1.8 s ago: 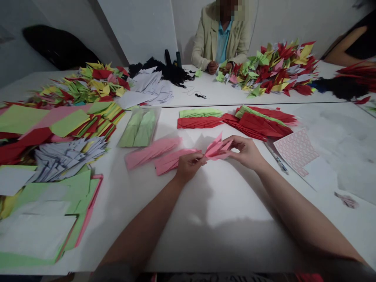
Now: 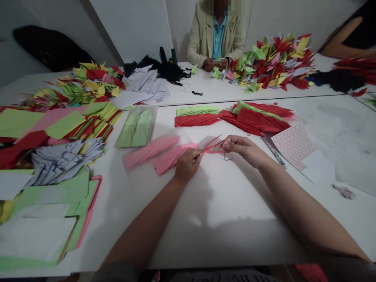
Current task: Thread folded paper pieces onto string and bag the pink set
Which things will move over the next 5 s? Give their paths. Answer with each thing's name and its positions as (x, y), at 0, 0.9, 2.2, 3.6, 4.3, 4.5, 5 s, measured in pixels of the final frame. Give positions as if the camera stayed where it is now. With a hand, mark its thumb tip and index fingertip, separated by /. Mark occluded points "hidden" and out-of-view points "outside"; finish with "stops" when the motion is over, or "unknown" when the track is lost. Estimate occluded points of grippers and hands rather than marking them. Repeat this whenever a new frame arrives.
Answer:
pink folded paper piece: (211, 146) (211, 154) (213, 150) (207, 153) (207, 154) (207, 155) (210, 156)
thin black string: (225, 155) (245, 141) hidden hidden (235, 145) (217, 159) (220, 159)
left hand: (202, 154)/(203, 153) (205, 157)/(207, 153) (203, 157)/(204, 156) (208, 162)/(197, 166) (207, 163)/(199, 167) (207, 163)/(196, 167) (207, 164)/(194, 166)
right hand: (224, 146)/(225, 149) (215, 155)/(213, 153) (223, 148)/(220, 144) (211, 149)/(212, 153) (208, 155)/(209, 157) (213, 147)/(214, 151) (223, 137)/(220, 144)

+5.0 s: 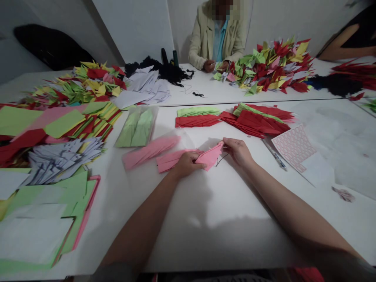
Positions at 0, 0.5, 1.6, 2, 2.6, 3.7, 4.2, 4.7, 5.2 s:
pink folded paper piece: (210, 157) (209, 156) (215, 159) (217, 160) (208, 163) (207, 163) (210, 161) stops
thin black string: (221, 160) hidden (234, 157) (236, 157) (245, 153) stops
left hand: (207, 165)/(195, 167) (191, 156)/(200, 151) (225, 176)/(209, 153) (226, 179)/(213, 154) (219, 183)/(204, 162) stops
right hand: (224, 138)/(221, 145) (223, 153)/(227, 165) (242, 153)/(240, 155) (240, 148)/(236, 145) (215, 168)/(206, 156) (211, 165)/(204, 157) (221, 160)/(213, 154) (217, 170)/(208, 163) (219, 175)/(208, 167)

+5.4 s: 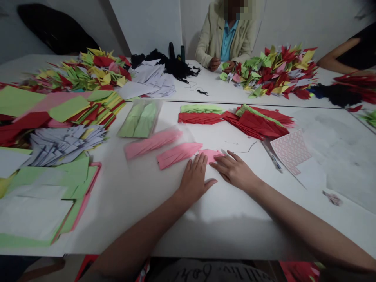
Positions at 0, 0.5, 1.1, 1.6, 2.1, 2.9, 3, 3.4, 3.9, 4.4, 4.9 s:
left hand: (216, 180)/(207, 158) (216, 181)/(209, 158) (212, 170)/(207, 151) (197, 142)/(206, 135) (197, 145)/(205, 137) (210, 154)/(211, 139) (207, 153)/(211, 147) (192, 142)/(208, 136) (203, 155)/(212, 138) (208, 159)/(214, 145) (216, 167)/(216, 147)
right hand: (219, 171)/(211, 164) (234, 164)/(228, 158) (228, 159)/(228, 152) (204, 164)/(204, 144) (204, 165)/(204, 144) (209, 166)/(207, 152) (213, 160)/(219, 141) (215, 158)/(220, 137) (211, 167)/(201, 155) (219, 151)/(218, 140) (217, 158)/(222, 154)

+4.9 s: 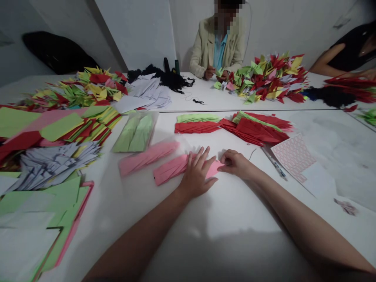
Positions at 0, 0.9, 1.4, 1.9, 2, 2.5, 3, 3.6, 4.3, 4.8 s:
pink folded paper piece: (214, 168) (210, 159) (209, 159) (206, 160) (211, 163) (210, 164) (212, 161) (212, 164) (212, 157) (210, 162)
thin black string: (253, 153) (228, 155) (233, 153) (230, 158) (239, 149) (239, 148) (240, 148) (239, 149) (232, 157) hidden
left hand: (217, 179)/(216, 158) (202, 163)/(204, 159) (203, 164)/(204, 160) (205, 164)/(204, 159) (207, 167)/(206, 160) (213, 171)/(206, 177) (209, 164)/(208, 172) (211, 167)/(208, 178) (204, 163)/(206, 162) (207, 164)/(208, 162)
right hand: (218, 169)/(223, 164) (230, 159)/(227, 160) (241, 153)/(236, 154) (229, 164)/(225, 149) (217, 168)/(214, 162) (218, 163)/(217, 163) (224, 155)/(219, 153) (219, 153)/(219, 156) (218, 160)/(222, 146) (216, 164)/(214, 162)

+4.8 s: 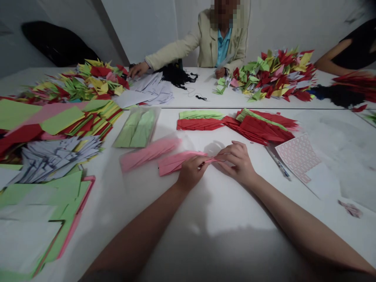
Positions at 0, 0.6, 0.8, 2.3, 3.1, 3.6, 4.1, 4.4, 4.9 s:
pink folded paper piece: (213, 160) (216, 160) (218, 159) (210, 160) (206, 164) (206, 164) (208, 168) (209, 167) (212, 157)
thin black string: hidden hidden hidden hidden (224, 162) (215, 177) (220, 180) (221, 180) (214, 176)
left hand: (209, 162)/(211, 160) (208, 164)/(211, 165) (210, 164)/(213, 161) (212, 163)/(210, 160) (210, 162)/(211, 160) (212, 164)/(211, 160) (214, 165)/(209, 169) (214, 165)/(211, 169) (211, 161)/(206, 163)
right hand: (219, 162)/(217, 160) (225, 159)/(223, 158) (221, 164)/(219, 157) (221, 161)/(221, 161) (230, 163)/(226, 163) (222, 166)/(219, 162) (212, 169)/(210, 163) (211, 167)/(210, 166) (215, 162)/(214, 160)

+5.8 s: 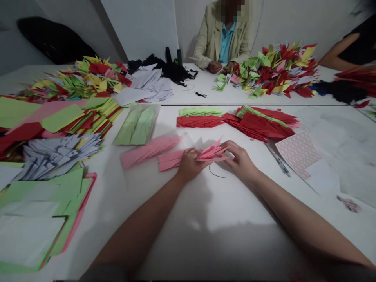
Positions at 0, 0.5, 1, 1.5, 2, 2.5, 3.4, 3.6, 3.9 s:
pink folded paper piece: (212, 154) (212, 155) (212, 160) (216, 162) (212, 155) (212, 158) (208, 162) (215, 157) (218, 160)
left hand: (212, 163)/(209, 157) (213, 163)/(209, 159) (208, 163)/(209, 154) (210, 163)/(211, 163) (205, 157)/(206, 159) (206, 157)/(206, 150) (203, 153)/(207, 157) (209, 162)/(209, 158) (203, 159)/(209, 158)
right hand: (219, 156)/(218, 155) (232, 147)/(230, 145) (220, 159)/(218, 159) (219, 162)/(215, 162) (217, 158)/(217, 145) (216, 160)/(216, 162) (214, 162)/(217, 167) (221, 156)/(221, 157) (230, 157)/(226, 155)

